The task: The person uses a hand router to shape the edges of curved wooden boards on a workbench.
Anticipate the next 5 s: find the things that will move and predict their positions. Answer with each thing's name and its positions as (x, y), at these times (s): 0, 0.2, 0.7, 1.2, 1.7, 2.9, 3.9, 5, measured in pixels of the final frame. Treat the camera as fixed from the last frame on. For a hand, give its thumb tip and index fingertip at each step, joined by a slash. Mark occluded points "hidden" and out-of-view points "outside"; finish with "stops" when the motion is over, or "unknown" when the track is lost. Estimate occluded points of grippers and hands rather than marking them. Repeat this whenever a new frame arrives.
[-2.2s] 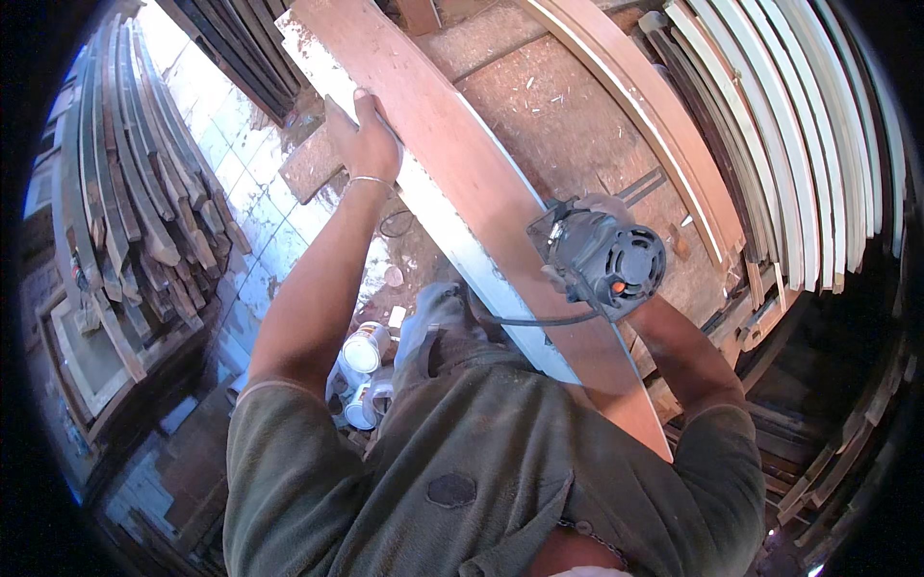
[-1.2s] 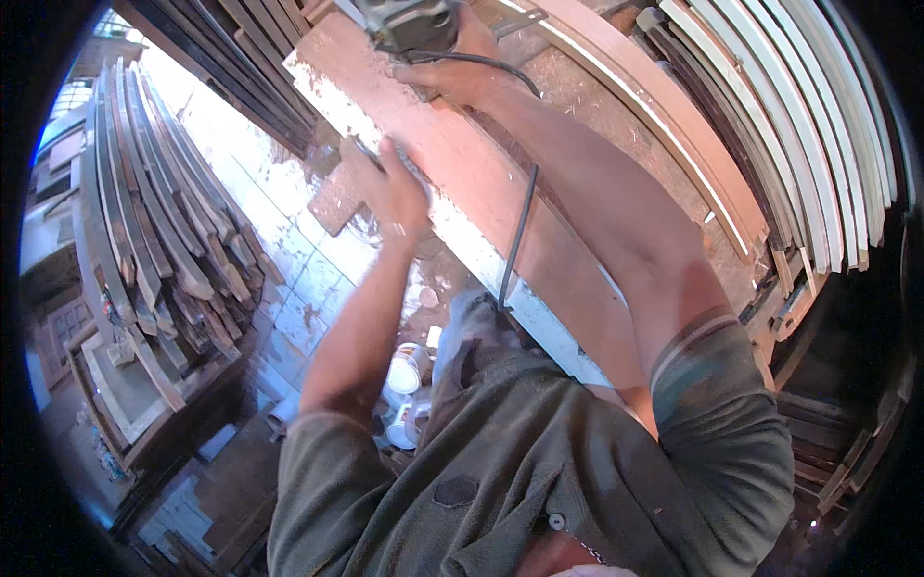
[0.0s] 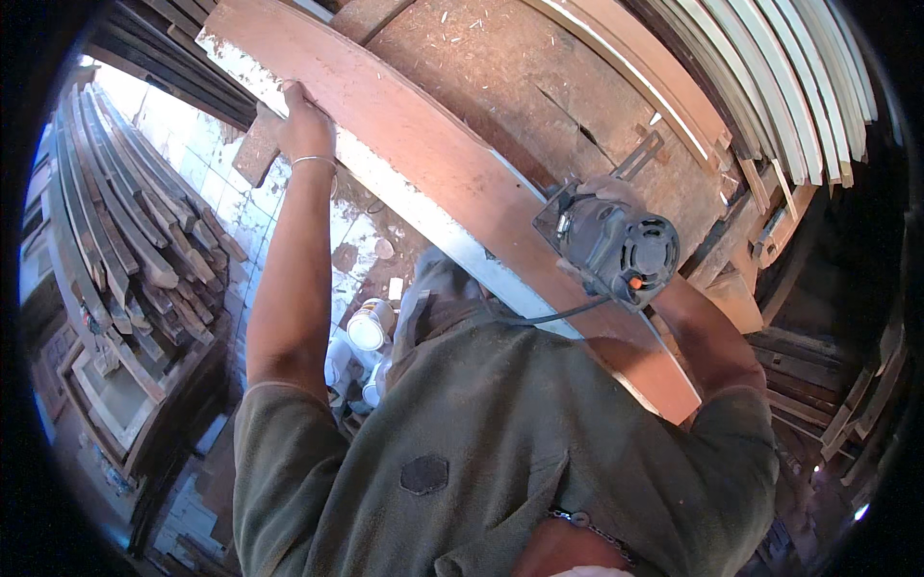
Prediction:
grey corded hand router: (614, 245) (601, 242) (446, 89) (604, 228) (543, 172) (720, 234) (689, 318) (647, 311)
curved wooden board with white edge: (440, 180) (435, 173) (434, 186) (429, 172) (404, 152) (484, 222) (523, 260) (520, 251)
left hand: (296, 79)/(269, 96) (296, 86)/(284, 90) (287, 85)/(284, 88) (294, 86)/(277, 89) (290, 94)/(297, 92) (562, 358)/(582, 320) (450, 194)/(382, 187) (436, 198)/(406, 184)
right hand: (562, 270)/(585, 196) (556, 260)/(575, 190) (435, 142)/(433, 78) (554, 234)/(561, 169) (488, 203)/(487, 126) (658, 249)/(665, 207) (666, 349)/(668, 296) (611, 317)/(645, 275)

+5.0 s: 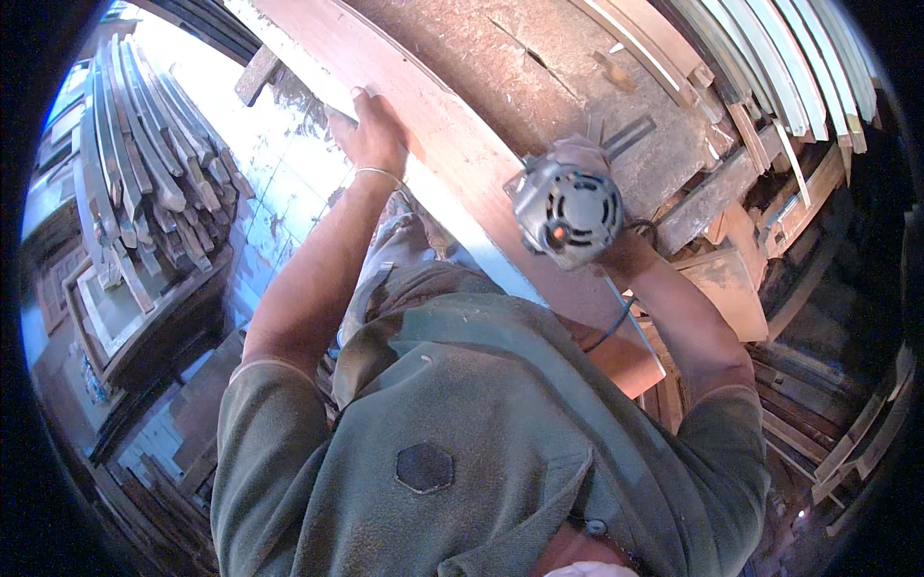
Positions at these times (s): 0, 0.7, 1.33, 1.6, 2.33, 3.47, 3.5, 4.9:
grey corded hand router: (567, 211) (395, 21) (644, 264) (622, 268) (595, 265) (730, 94) (755, 128) (692, 287)
curved wooden board with white edge: (448, 156) (440, 150) (461, 174) (458, 166) (437, 148) (405, 93) (405, 103) (451, 147)
left hand: (358, 92)/(347, 89) (359, 90)/(341, 90) (360, 88)/(332, 95) (361, 88)/(324, 95) (365, 93)/(329, 103) (382, 89)/(344, 91) (382, 94)/(337, 87) (453, 103)/(405, 68)
right hand: (527, 219)/(553, 156) (405, 77)/(434, 7) (596, 277)/(615, 212) (602, 271)/(602, 221) (563, 255)/(586, 213) (578, 61)/(636, 36) (615, 87)/(661, 64) (627, 302)/(653, 267)

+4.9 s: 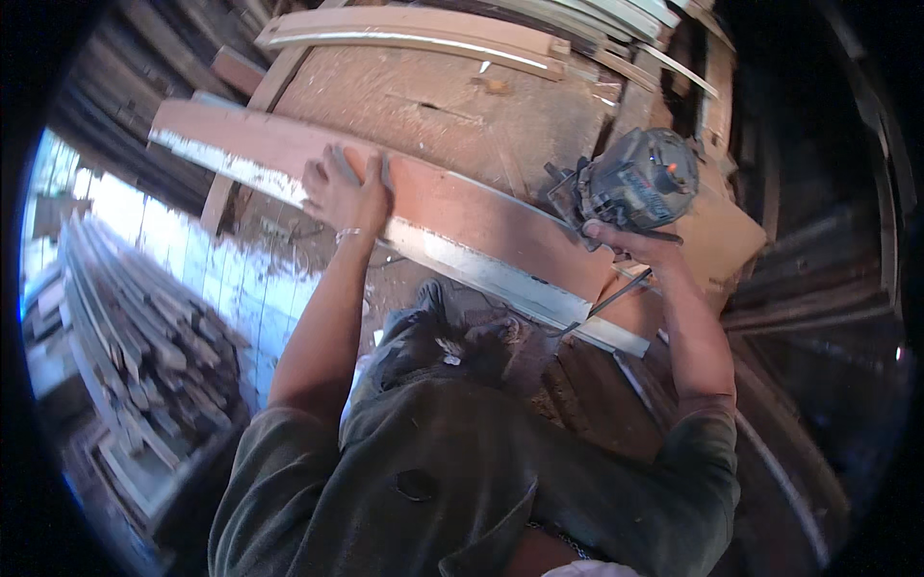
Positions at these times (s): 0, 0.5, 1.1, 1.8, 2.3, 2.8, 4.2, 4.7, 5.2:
grey corded hand router: (635, 183) (604, 221) (552, 213) (416, 143) (664, 153) (658, 261) (665, 134) (788, 197) (812, 198)
curved wooden board with white edge: (387, 195) (401, 200) (388, 203) (389, 204) (415, 213) (417, 218) (411, 208) stops
left hand: (373, 157)/(328, 147) (335, 173)/(289, 207) (311, 186)/(320, 206) (308, 183)/(318, 205) (313, 173)/(319, 200) (302, 177)/(311, 203) (519, 351)/(522, 319) (358, 367)/(357, 369) (604, 482)/(590, 493)
right hand: (588, 229)/(596, 195) (579, 266)/(566, 206) (540, 252)/(519, 214) (431, 197)/(425, 123) (616, 205)/(627, 164) (629, 295)/(626, 236) (597, 172)/(594, 145) (772, 190)/(775, 169) (805, 197)/(803, 175)

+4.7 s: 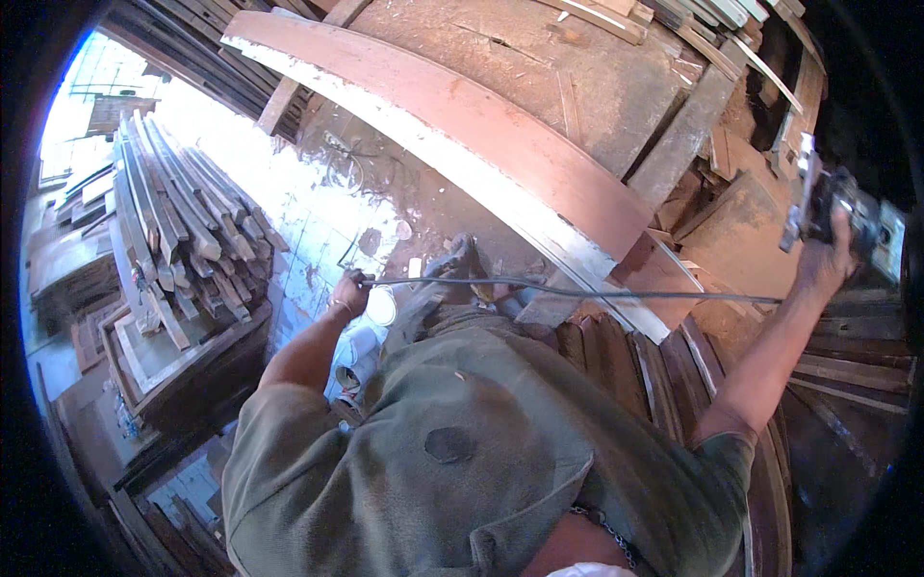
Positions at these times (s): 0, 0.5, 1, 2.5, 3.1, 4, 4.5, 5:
grey corded hand router: (849, 219) (873, 232) (832, 232) (702, 264) (700, 252) (689, 241) (759, 337) (750, 363)
curved wooden board with white edge: (450, 121) (450, 121) (450, 121) (440, 158) (443, 157) (448, 148) (469, 143) (458, 124)
left hand: (378, 278)/(377, 281) (555, 445)/(540, 457) (506, 325)/(527, 300) (331, 78)/(336, 88) (340, 78)/(349, 86) (339, 76)/(352, 85) (350, 72)/(342, 73) (480, 256)/(488, 246)
right hand: (834, 205)/(841, 186) (866, 227)/(868, 203) (802, 218)/(819, 200) (668, 268)/(682, 208) (673, 250)/(680, 203) (648, 241)/(669, 184) (711, 324)/(730, 302) (676, 330)/(713, 307)

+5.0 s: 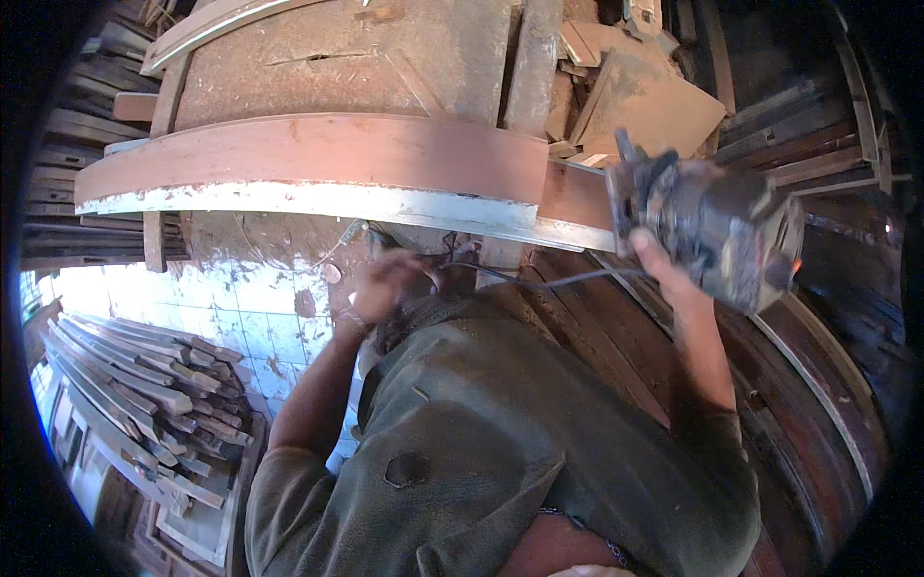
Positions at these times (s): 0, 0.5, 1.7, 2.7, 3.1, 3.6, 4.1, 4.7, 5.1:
grey corded hand router: (710, 231) (691, 60) (609, 162) (537, 140) (470, 121) (396, 121) (233, 131) (468, 33) (465, 102)
curved wooden board with white edge: (318, 164) (318, 164) (339, 182) (305, 186) (285, 182) (265, 190) (263, 199) (294, 195) (293, 196)
left hand: (406, 266)/(407, 252) (501, 324)/(510, 297) (395, 217)/(395, 252) (409, 223)/(412, 245) (206, 238)/(216, 236) (134, 192)/(153, 190) (136, 202)/(156, 194) (143, 196)/(160, 183) (138, 197)/(157, 185)
right hand: (625, 239)/(647, 197) (622, 87)/(622, 55) (570, 159)/(567, 127) (510, 143)/(491, 107) (449, 132)/(426, 91) (373, 120)/(352, 95) (250, 149)/(227, 98) (419, 142)/(391, 58) (448, 154)/(419, 69)

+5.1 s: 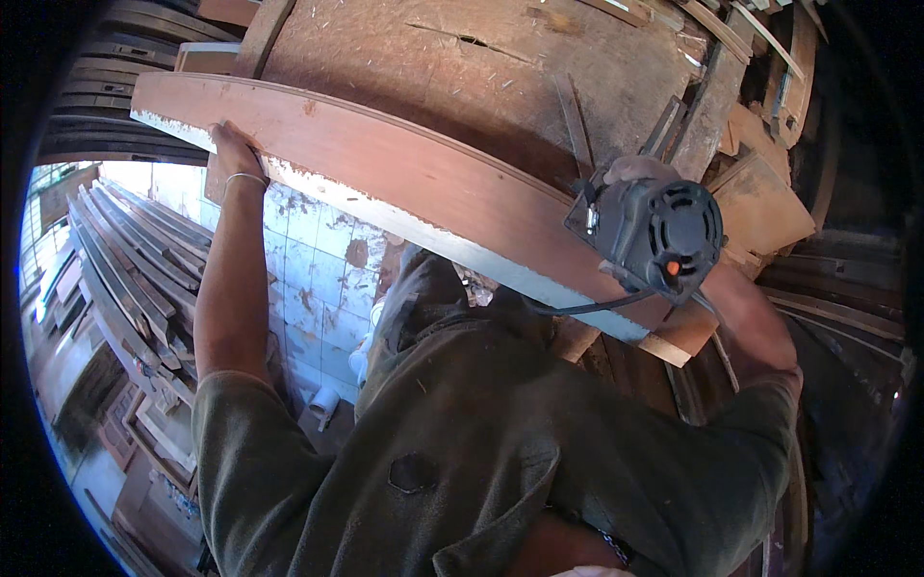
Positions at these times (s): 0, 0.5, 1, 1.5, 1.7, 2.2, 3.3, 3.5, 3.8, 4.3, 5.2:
grey corded hand router: (653, 234) (652, 262) (602, 215) (431, 111) (349, 71) (340, 63) (170, 45) (155, 49) (134, 59) (121, 61) outside
curved wooden board with white edge: (399, 176) (394, 177) (375, 162) (327, 134) (296, 126) (272, 115) (191, 97) (188, 95) (181, 94) (171, 92) (120, 164)
left hand: (213, 124)/(239, 112) (213, 124)/(238, 115) (216, 132)/(240, 122) (230, 137)/(240, 130) (238, 135)/(246, 128) (162, 119)/(179, 110) (191, 104)/(182, 124) (194, 103)/(185, 125) unknown
right hand: (608, 265)/(629, 174) (602, 274)/(629, 197) (560, 232)/(566, 160) (407, 150)/(387, 107) (347, 125)/(327, 94) (316, 111)/(307, 85) (171, 84)/(173, 57) (159, 85)/(160, 59) (140, 84)/(140, 59) (127, 83)/(132, 54) (203, 65)/(234, 12)

